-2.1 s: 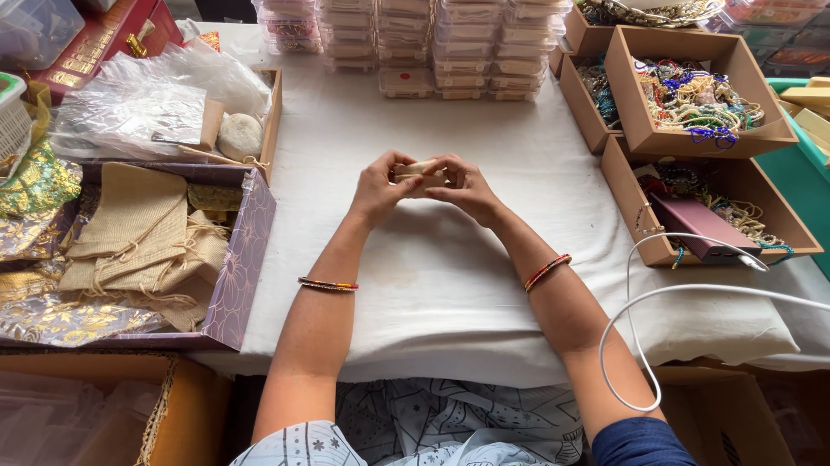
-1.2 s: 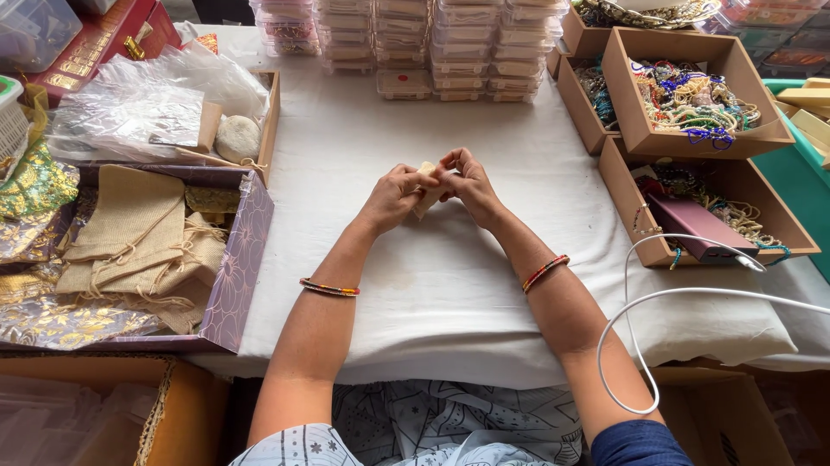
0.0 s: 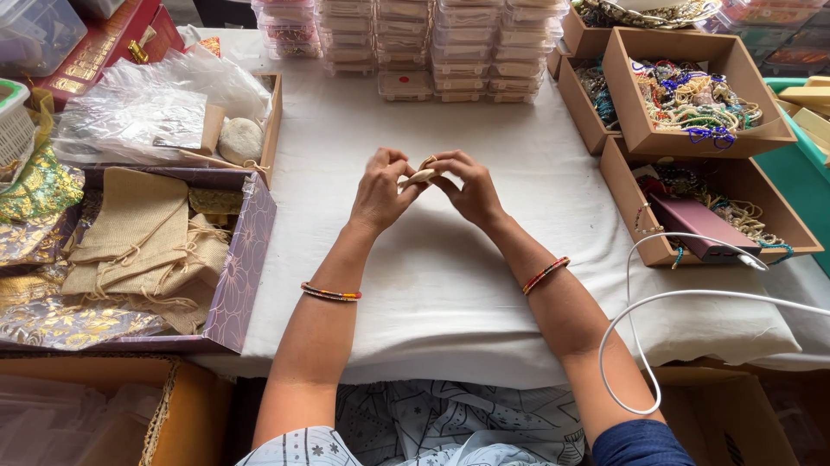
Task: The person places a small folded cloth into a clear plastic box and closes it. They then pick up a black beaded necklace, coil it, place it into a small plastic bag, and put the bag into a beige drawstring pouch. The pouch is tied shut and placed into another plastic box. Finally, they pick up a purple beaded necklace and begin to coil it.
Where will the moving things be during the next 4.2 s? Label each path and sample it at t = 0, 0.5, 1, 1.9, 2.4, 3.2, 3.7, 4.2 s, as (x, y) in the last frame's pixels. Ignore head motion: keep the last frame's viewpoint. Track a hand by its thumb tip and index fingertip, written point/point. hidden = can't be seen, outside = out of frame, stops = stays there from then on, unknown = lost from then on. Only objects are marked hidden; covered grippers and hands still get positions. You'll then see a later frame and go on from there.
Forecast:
folded beige cloth pouch: (418, 177) (422, 181) (423, 187) (418, 191) (418, 198) (423, 188) stops
left hand: (427, 184)/(414, 178) (421, 180)/(415, 169) (418, 184)/(421, 172) (413, 194)/(415, 184) (411, 207)/(406, 195) (418, 182)/(410, 177) (407, 174)/(408, 167) (416, 191)/(420, 182)
right hand: (429, 179)/(427, 168) (435, 186)/(434, 168) (437, 171)/(439, 164) (428, 196)/(426, 182) (426, 203)/(426, 199) (423, 195)/(422, 178) (425, 182)/(430, 160) (427, 177)/(425, 171)

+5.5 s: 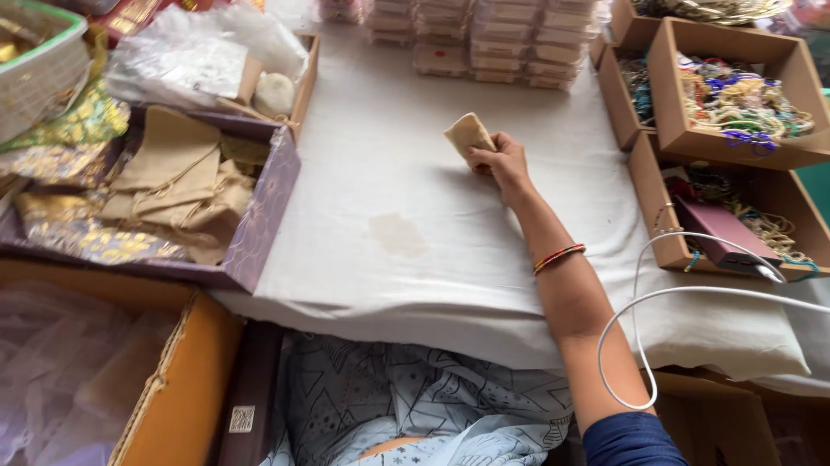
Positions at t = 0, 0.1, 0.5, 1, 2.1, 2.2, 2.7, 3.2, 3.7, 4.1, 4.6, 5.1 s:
folded beige cloth pouch: (469, 138) (469, 138) (475, 136) (471, 136) (495, 139) (491, 145) (489, 118) (473, 126) (484, 120) (461, 147) (459, 172) hidden
small clear plastic box with red sticker: hidden hidden hidden (59, 152) (457, 162) (456, 157) (455, 153) (456, 153) (463, 159) (457, 164) (456, 162) (454, 174)
right hand: (468, 150)/(476, 143) (469, 149)/(477, 143) (473, 145)/(481, 140) (470, 146)/(479, 141) (500, 145)/(521, 125) (495, 146)/(513, 128) (489, 151)/(486, 131) (462, 169)/(474, 140) (477, 144)/(488, 142) (477, 153)/(478, 131) (452, 176)/(471, 116) (453, 198)/(463, 173)

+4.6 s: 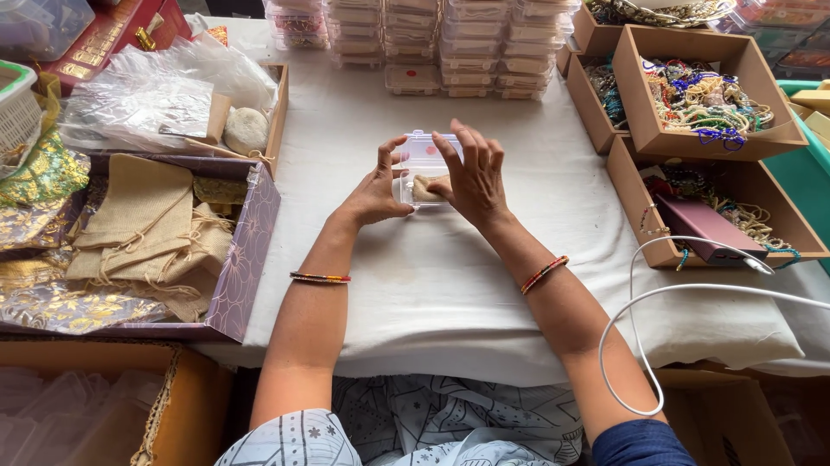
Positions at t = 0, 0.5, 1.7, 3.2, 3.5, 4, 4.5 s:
small clear plastic box with red sticker: (425, 179) (424, 190) (428, 113) (418, 74) stops
purple-blue beaded necklace: (720, 136) (720, 136) (720, 136) (720, 136) (721, 131) (726, 69) (418, 222)
left hand: (414, 214)/(406, 136) (412, 214)/(422, 184) (420, 190)/(400, 182) (419, 193)/(400, 194) (416, 194)/(398, 194) (417, 196)/(400, 199) (437, 199)/(421, 194)
right hand: (422, 193)/(435, 134) (426, 214)/(433, 189) (447, 117)/(444, 104) (726, 52)/(749, 49) (724, 124)/(748, 119) (732, 56)/(738, 52) (667, 57)/(675, 49)

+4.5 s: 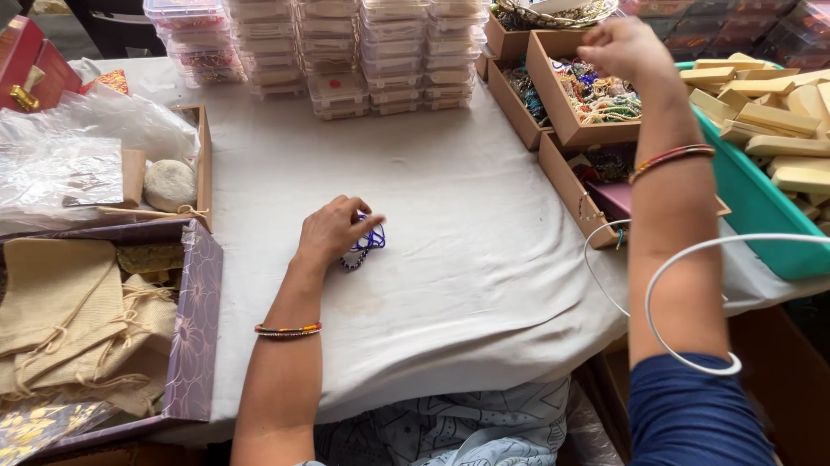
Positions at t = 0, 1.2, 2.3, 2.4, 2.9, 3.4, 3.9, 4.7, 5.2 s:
purple-blue beaded necklace: (364, 243) (363, 234) (367, 207) (374, 218) (370, 200) (377, 223) (392, 176) (381, 195) (373, 197)
dark chain necklace with pendant: hidden (459, 119) (389, 260) (389, 260) (389, 260) (389, 260) (389, 260) (396, 262) (398, 258)
left hand: (381, 213)/(363, 209) (369, 201)/(361, 203) (317, 172)/(322, 171) (342, 179)/(338, 172) (315, 164)/(334, 171) (385, 197)/(387, 198) (376, 215)/(368, 212) (393, 238)/(387, 224) (394, 214)/(391, 211)
right hand: (578, 51)/(583, 43) (526, 32)/(520, 30) (402, 191)/(403, 179) (400, 194)/(399, 183) (404, 191)/(403, 185) (391, 208)/(382, 206) (414, 197)/(410, 165) (399, 232)/(394, 213) (396, 216)/(396, 195)

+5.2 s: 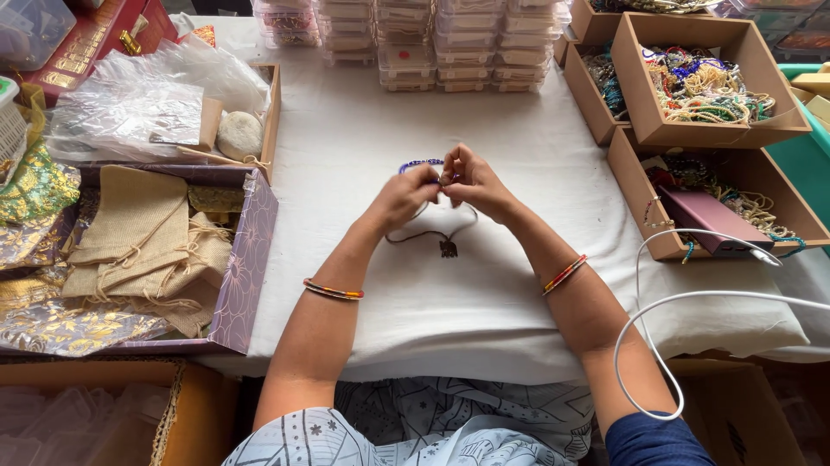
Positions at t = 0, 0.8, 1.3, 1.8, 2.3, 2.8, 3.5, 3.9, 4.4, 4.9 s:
purple-blue beaded necklace: (421, 167) (437, 201) (420, 166) (432, 200) (432, 180) (430, 197) (429, 163) (431, 205) (429, 196) (439, 180)
dark chain necklace with pendant: (438, 229) (451, 204) (462, 157) (450, 188) (470, 195) (444, 193) (399, 177) (420, 181) (447, 187) (416, 178)
left hand: (440, 190)/(438, 188) (439, 182)/(442, 186) (370, 131)/(379, 152) (433, 177)/(429, 191) (412, 159)/(411, 183) (422, 170)/(413, 185) (382, 135)/(393, 151) (437, 178)/(431, 183) (429, 175)/(422, 190) (427, 177)/(421, 185)
right hand: (441, 192)/(445, 171) (450, 175)/(447, 165) (465, 158)/(457, 153) (428, 194)/(420, 172) (463, 155)/(461, 151) (436, 171)/(431, 168) (469, 152)/(462, 161) (435, 171)/(420, 162) (441, 158)/(447, 170) (470, 138)/(475, 158)

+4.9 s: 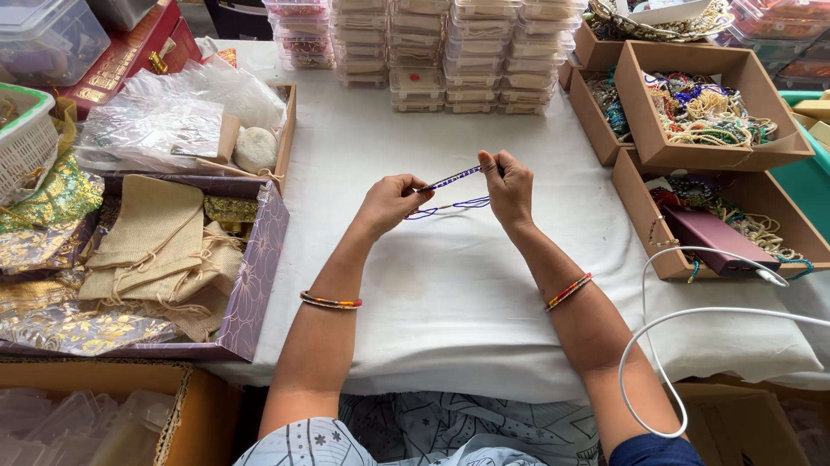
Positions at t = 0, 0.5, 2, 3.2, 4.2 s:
purple-blue beaded necklace: (449, 194) (444, 210) (444, 198) (445, 212) (434, 202)
dark chain necklace with pendant: (427, 192) (436, 201) (417, 210) (438, 179) (429, 185)
left hand: (437, 191)/(431, 198) (438, 187)/(435, 200) (420, 160)/(431, 178) (433, 198)/(438, 194) (435, 204)/(433, 205)
right hand: (480, 154)/(484, 173) (445, 177)/(436, 171) (467, 163)/(468, 171) (444, 188)/(447, 177) (445, 196)/(444, 194)

